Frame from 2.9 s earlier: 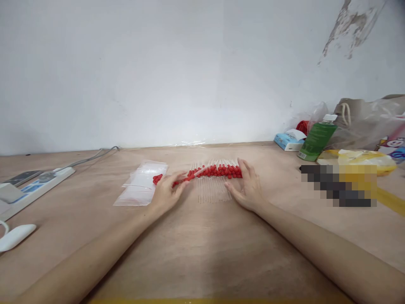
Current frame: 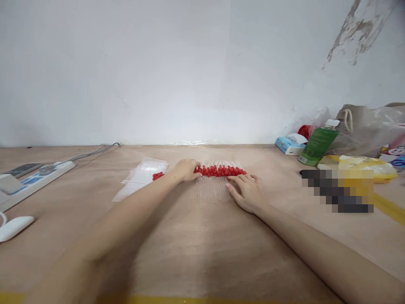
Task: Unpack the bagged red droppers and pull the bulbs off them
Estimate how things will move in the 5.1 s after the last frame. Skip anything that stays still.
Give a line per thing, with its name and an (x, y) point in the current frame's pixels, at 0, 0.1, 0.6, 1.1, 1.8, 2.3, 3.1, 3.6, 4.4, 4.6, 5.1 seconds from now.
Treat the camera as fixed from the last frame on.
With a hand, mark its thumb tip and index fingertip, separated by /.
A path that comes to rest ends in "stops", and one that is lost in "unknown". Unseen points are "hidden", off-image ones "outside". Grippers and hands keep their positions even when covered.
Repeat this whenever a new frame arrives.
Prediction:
red dropper bulb: (196, 171) (196, 169) (190, 167) (200, 196) (200, 203) (170, 173) (156, 175) hidden hidden hidden hidden
clear glass dropper tube: hidden hidden (201, 162) (212, 197) (211, 203) (224, 181) hidden hidden hidden hidden hidden
red dropper bulb: hidden hidden hidden hidden hidden hidden hidden (189, 171) (191, 189) (195, 191) (202, 197)
clear glass dropper tube: hidden hidden hidden hidden hidden hidden hidden hidden (207, 189) (211, 191) (212, 197)
left hand: (201, 174)/(201, 169) (201, 174)/(201, 171) (191, 166)/(193, 162) (195, 199)/(203, 196) (200, 203)/(196, 208) (167, 177)/(172, 170) (164, 174)/(163, 173) (188, 174)/(191, 172) (184, 194)/(189, 184) (188, 195)/(194, 188) (204, 203)/(207, 194)
right hand: (228, 185)/(228, 180) (230, 183)/(229, 183) (231, 182)/(231, 175) (217, 200)/(213, 195) (219, 204)/(217, 205) (230, 183)/(228, 183) (221, 189)/(222, 186) (233, 179)/(235, 188) (229, 182)/(229, 172) (219, 195)/(217, 185) (216, 200)/(213, 198)

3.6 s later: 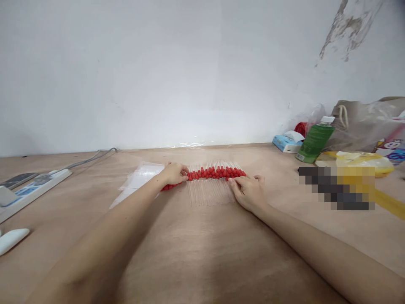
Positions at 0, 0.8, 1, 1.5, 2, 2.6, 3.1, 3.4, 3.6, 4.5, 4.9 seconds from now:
red dropper bulb: (188, 174) (191, 193) (194, 195) (201, 200) (202, 204) (201, 206) (167, 184) (153, 170) (157, 170) hidden hidden
clear glass dropper tube: hidden (206, 192) (210, 194) (212, 200) (212, 204) (212, 206) (227, 182) (230, 184) hidden hidden hidden
left hand: (187, 177)/(190, 175) (183, 198)/(188, 188) (188, 199)/(194, 191) (203, 206)/(207, 197) (201, 205)/(200, 208) (199, 207)/(202, 209) (170, 184)/(174, 178) (153, 173)/(151, 165) (156, 175)/(154, 170) (185, 172)/(180, 174) (180, 166)/(177, 170)
right hand: (232, 180)/(234, 189) (228, 184)/(228, 173) (219, 197)/(216, 187) (216, 202)/(213, 201) (216, 205)/(216, 207) (218, 207)/(222, 213) (235, 183)/(232, 182) (236, 186)/(235, 186) (230, 188)/(230, 188) (229, 186)/(225, 183) (230, 186)/(224, 182)

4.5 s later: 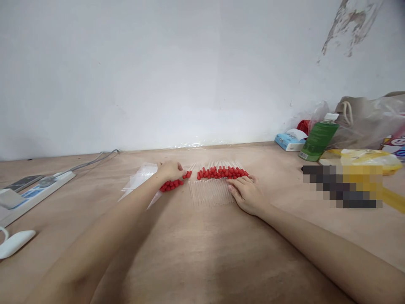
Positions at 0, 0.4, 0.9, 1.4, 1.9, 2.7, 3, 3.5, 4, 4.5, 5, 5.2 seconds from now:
red dropper bulb: (185, 175) (181, 170) (194, 192) (201, 201) (202, 206) (157, 167) (154, 168) (157, 170) (155, 179) hidden hidden hidden
clear glass dropper tube: hidden (187, 164) (210, 191) (213, 201) (213, 206) (233, 180) (234, 184) hidden hidden hidden hidden hidden
red dropper bulb: (189, 174) (189, 174) (189, 174) (189, 174) (189, 174) (189, 174) (189, 174) (189, 174) (189, 174) (189, 174) (184, 158) (188, 173)
clear glass dropper tube: hidden hidden (191, 165) (191, 165) (191, 165) (191, 165) (191, 165) (191, 165) (191, 165) (191, 165) (187, 152) (199, 166)
left hand: (186, 173)/(181, 175) (181, 167)/(178, 170) (190, 196)/(192, 193) (201, 203)/(203, 201) (196, 205)/(200, 207) (154, 170)/(152, 162) (154, 170)/(150, 165) (159, 172)/(156, 170) (164, 177)/(161, 177) (184, 172)/(178, 174) (186, 160)/(182, 165) (186, 175)/(184, 170)
right hand: (231, 187)/(227, 183) (231, 186)/(226, 182) (223, 196)/(219, 183) (219, 200)/(222, 204) (220, 205)/(227, 213) (239, 182)/(242, 189) (239, 184)/(243, 190) (233, 187)/(235, 190) (230, 188)/(236, 194) (231, 187)/(233, 191) (230, 187)/(230, 186) (235, 179)/(235, 171)

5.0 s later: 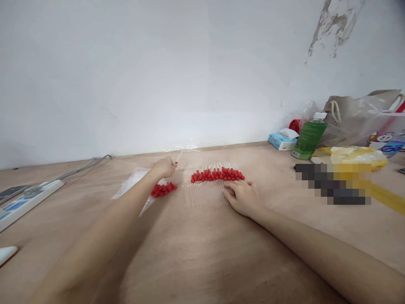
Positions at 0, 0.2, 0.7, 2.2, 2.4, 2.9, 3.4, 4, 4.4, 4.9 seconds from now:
red dropper bulb: (175, 163) (178, 178) (189, 207) (166, 192) (152, 177) (159, 183) hidden hidden hidden hidden
clear glass dropper tube: (180, 155) (191, 170) (201, 206) (209, 190) (218, 185) hidden hidden hidden hidden hidden
red dropper bulb: hidden hidden hidden hidden hidden hidden hidden (194, 169) (190, 164) (186, 199)
clear glass dropper tube: hidden hidden hidden hidden hidden hidden hidden hidden (191, 155) (202, 194)
left hand: (180, 164)/(175, 169) (179, 179)/(177, 174) (192, 207)/(193, 205) (165, 195)/(170, 191) (152, 181)/(157, 174) (169, 181)/(166, 185) (191, 179)/(191, 176) (196, 171)/(194, 166) (190, 166)/(189, 160) (185, 202)/(188, 199)
right hand: (225, 190)/(225, 189) (229, 181)/(228, 174) (210, 209)/(207, 205) (222, 195)/(216, 190) (224, 189)/(218, 185) (215, 196)/(213, 194) (224, 186)/(221, 190) (225, 191)/(228, 197) (221, 194)/(225, 200) (221, 189)/(218, 178)

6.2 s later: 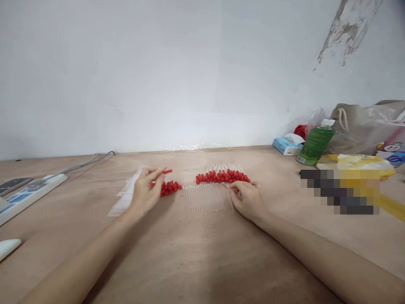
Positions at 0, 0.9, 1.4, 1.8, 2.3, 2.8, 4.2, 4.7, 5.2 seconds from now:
red dropper bulb: (167, 171) (152, 182) hidden hidden hidden hidden hidden hidden hidden
red dropper bulb: hidden hidden hidden (196, 176) (187, 172) (199, 203) (169, 174) (159, 172) (156, 179)
clear glass dropper tube: hidden hidden hidden hidden (197, 161) (215, 204) (232, 186) hidden hidden
left hand: (164, 175)/(168, 168) (153, 172)/(153, 179) (203, 181)/(199, 175) (202, 185)/(197, 174) (186, 179)/(185, 166) (194, 205)/(199, 197) (167, 179)/(171, 170) (157, 174)/(153, 172) (158, 174)/(158, 176)
right hand: (233, 190)/(231, 191) (230, 189)/(227, 197) (228, 187)/(227, 193) (228, 186)/(229, 196) (231, 183)/(229, 185) (219, 204)/(213, 196) (239, 191)/(235, 189) (226, 217)/(224, 189) (226, 210)/(221, 189)

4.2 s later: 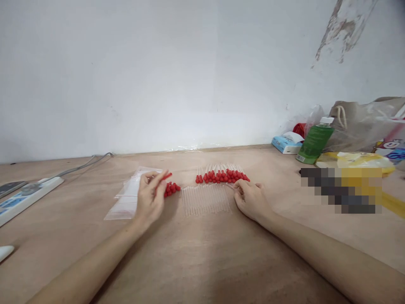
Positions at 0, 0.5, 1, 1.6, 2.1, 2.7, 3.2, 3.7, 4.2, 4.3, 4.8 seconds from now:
red dropper bulb: (167, 176) (157, 173) (153, 181) hidden hidden hidden hidden hidden hidden hidden hidden
red dropper bulb: hidden hidden hidden (198, 176) (184, 169) (200, 207) (204, 214) (206, 222) (144, 169) (142, 167) (150, 184)
clear glass dropper tube: hidden hidden hidden hidden (189, 159) (217, 202) (216, 213) (217, 220) (236, 185) (236, 185) hidden
left hand: (164, 181)/(169, 171) (154, 175)/(151, 174) (155, 175)/(156, 178) (200, 184)/(198, 173) (183, 176)/(182, 164) (195, 212)/(203, 206) (201, 217)/(205, 216) (195, 222)/(200, 223) (147, 176)/(149, 170) (145, 174)/(146, 169) (155, 179)/(149, 184)
right hand: (239, 191)/(235, 190) (226, 218)/(223, 190) (226, 211)/(220, 189) (229, 194)/(225, 186) (231, 190)/(227, 185) (228, 205)/(221, 193) (224, 212)/(221, 214) (231, 216)/(227, 217) (243, 187)/(241, 189) (243, 187)/(241, 190) (232, 200)/(232, 196)

